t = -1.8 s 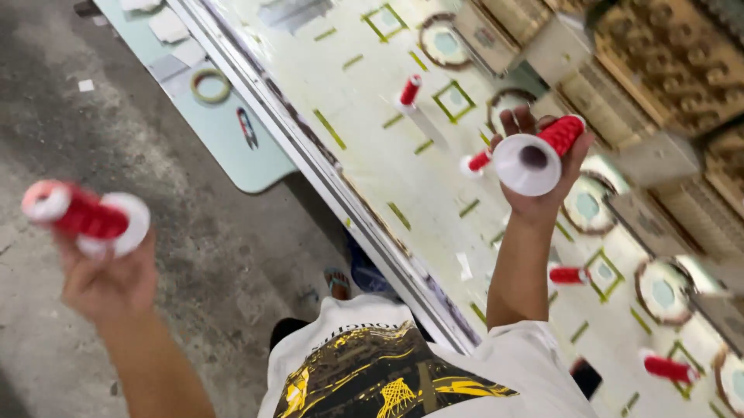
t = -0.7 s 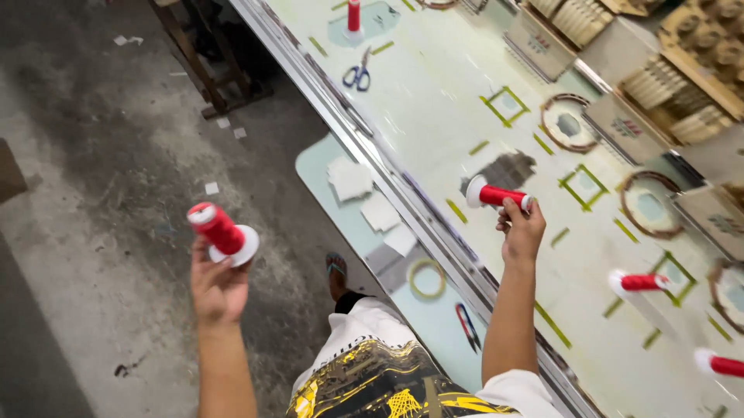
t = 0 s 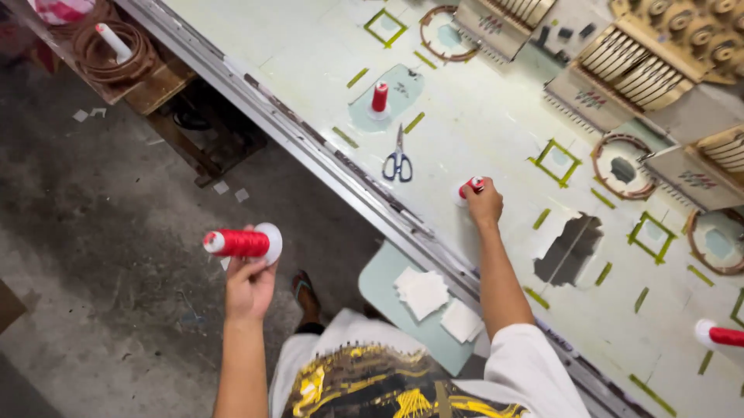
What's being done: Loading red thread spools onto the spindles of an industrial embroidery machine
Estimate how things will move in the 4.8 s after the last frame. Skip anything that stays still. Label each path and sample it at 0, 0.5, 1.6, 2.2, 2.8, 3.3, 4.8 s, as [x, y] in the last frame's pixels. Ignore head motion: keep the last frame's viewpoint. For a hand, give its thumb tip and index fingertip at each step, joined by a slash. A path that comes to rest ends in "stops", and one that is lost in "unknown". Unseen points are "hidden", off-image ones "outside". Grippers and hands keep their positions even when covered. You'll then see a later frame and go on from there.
red thread spool: [244, 243] [196, 90] outside hidden hidden outside outside
red thread spool: [380, 99] [380, 99] [359, 34] [400, 83] [422, 159] [355, 129] [323, 30]
left hand: [263, 256]/[244, 228] [237, 134]/[219, 110] [262, 17]/outside [356, 125]/[358, 129] [368, 158]/[370, 168] [340, 97]/[343, 106] [261, 1]/outside
right hand: [467, 180]/[481, 177] [473, 185]/[502, 184] [360, 29]/[375, 30] [384, 90]/[410, 95] [410, 163]/[434, 171] [360, 117]/[376, 114] [352, 74]/[387, 71]

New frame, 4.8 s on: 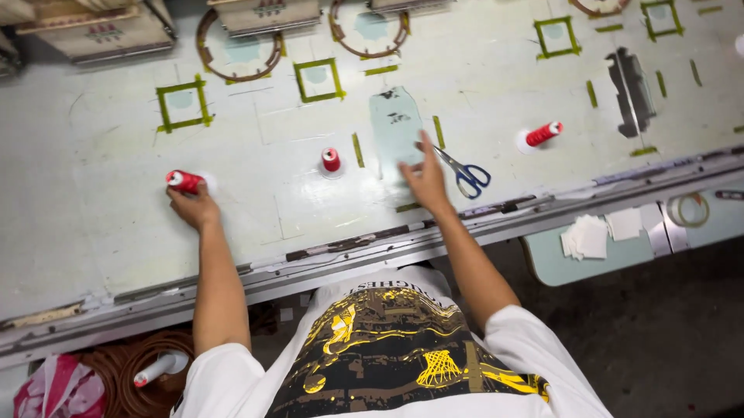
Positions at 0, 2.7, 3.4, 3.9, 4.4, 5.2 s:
left hand: [204, 184]/[175, 185] outside outside outside outside outside
right hand: [403, 167]/[425, 133] outside outside outside outside outside

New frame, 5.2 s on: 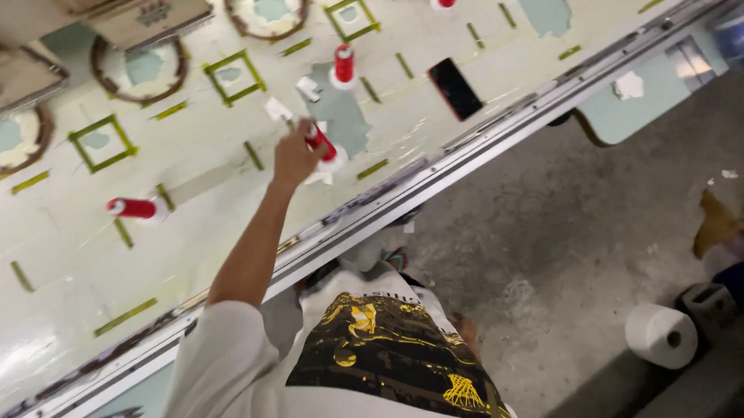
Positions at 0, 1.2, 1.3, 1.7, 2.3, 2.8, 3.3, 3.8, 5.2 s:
red thread spool: [322, 145] [483, 101] [505, 79] outside [425, 12] [386, 43] stops
red thread spool: [343, 65] [343, 65] [343, 65] [334, 63] [237, 117] [231, 124] stops
left hand: [326, 150]/[317, 129] [365, 80]/[335, 57] [347, 74]/[315, 48] [344, 61]/[321, 51] [245, 116]/[219, 106] [238, 123]/[207, 113] [417, 144]/[405, 136] [515, 136]/[511, 131] [390, 41]/[376, 26]
right hand: [460, 309]/[459, 308] [481, 117]/[474, 99] [496, 83]/[492, 69] outside [416, 5]/outside [404, 63]/[412, 31] [534, 66]/[543, 55] [533, 29]/[532, 16] [562, 68]/[559, 46]

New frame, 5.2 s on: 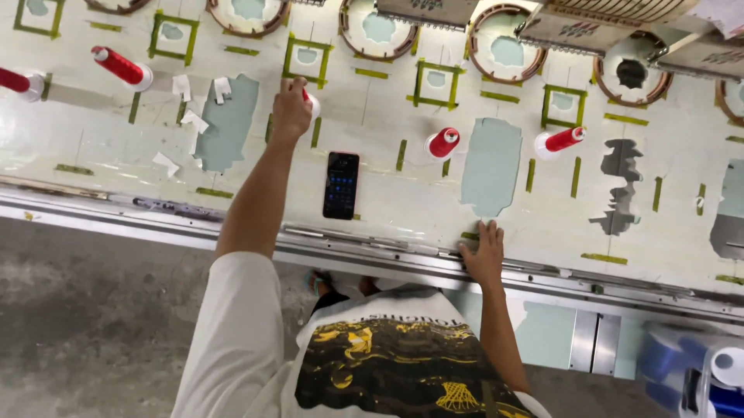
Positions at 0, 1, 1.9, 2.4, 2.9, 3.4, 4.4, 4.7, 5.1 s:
red thread spool: [307, 101] [286, 119] [286, 119] hidden hidden hidden hidden hidden hidden
blue thread spool: hidden hidden [731, 368] [731, 368] [731, 368] [731, 369] outside outside outside
left hand: [311, 107]/[305, 86] [212, 248]/[216, 247] [340, 330]/[343, 326] [465, 415]/[462, 411] [658, 384]/[670, 340] [622, 340]/[612, 338] outside outside [629, 369]/[631, 341]
right hand: [460, 248]/[480, 227] [332, 252]/[339, 238] outside outside outside [743, 376]/outside outside outside outside

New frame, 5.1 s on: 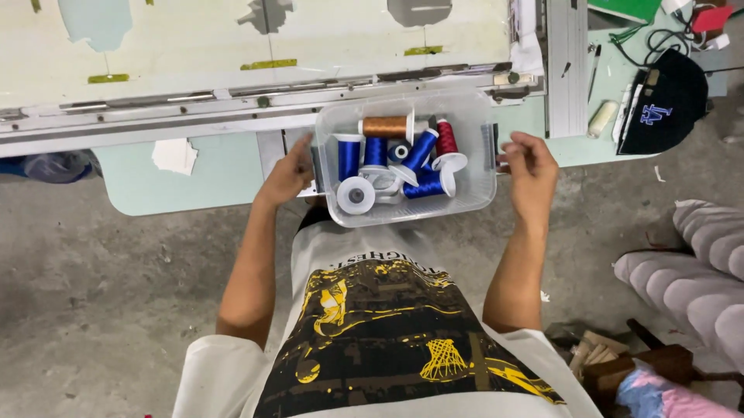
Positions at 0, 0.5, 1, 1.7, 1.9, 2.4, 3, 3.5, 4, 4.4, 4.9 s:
clear plastic bin of thread spools: [407, 157] [407, 157] [407, 157] [407, 157] [407, 157] [425, 153] [432, 162] [403, 158] stops
left hand: [311, 176]/[310, 146] [332, 164]/[342, 154] [320, 179]/[322, 153] [318, 165]/[323, 164] [306, 143]/[311, 141] [388, 194]/[402, 185] [301, 154]/[296, 135] [269, 165]/[268, 165] [160, 156]/[176, 156] [200, 139]/[209, 140] [197, 53]/[201, 51]
right hand: [510, 149]/[511, 139] [416, 168]/[420, 121] [528, 141]/[516, 148] [452, 167]/[442, 138] [522, 130]/[526, 113] [503, 134]/[504, 130] [504, 139]/[511, 135] [368, 142]/[366, 133] [215, 179]/[223, 185] [360, 107]/[348, 114] [540, 155]/[550, 164]

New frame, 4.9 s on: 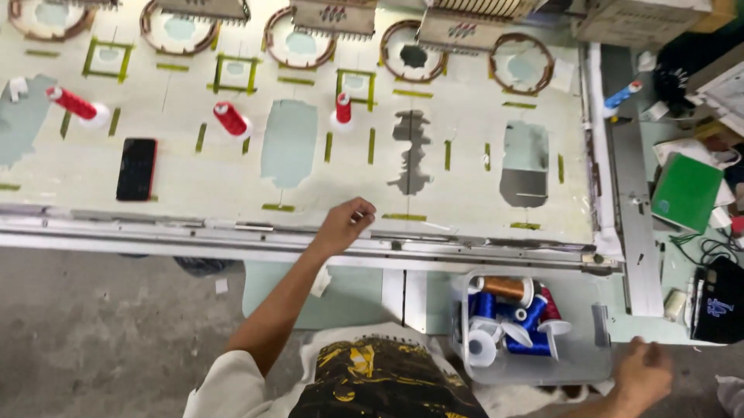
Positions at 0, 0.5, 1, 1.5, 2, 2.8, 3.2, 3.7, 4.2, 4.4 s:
red thread spool: [343, 108] [390, 105] [466, 101] outside outside outside outside outside outside outside
clear plastic bin of thread spools: [530, 325] [516, 330] [509, 319] [499, 306] [499, 306] [499, 306] hidden hidden hidden hidden
left hand: [372, 216]/[373, 214] [344, 112]/[340, 89] [468, 106]/[452, 70] outside outside outside outside outside outside outside
right hand: [638, 339]/[646, 348] [597, 328]/[595, 329] [594, 324]/[611, 327] outside outside outside outside outside outside outside

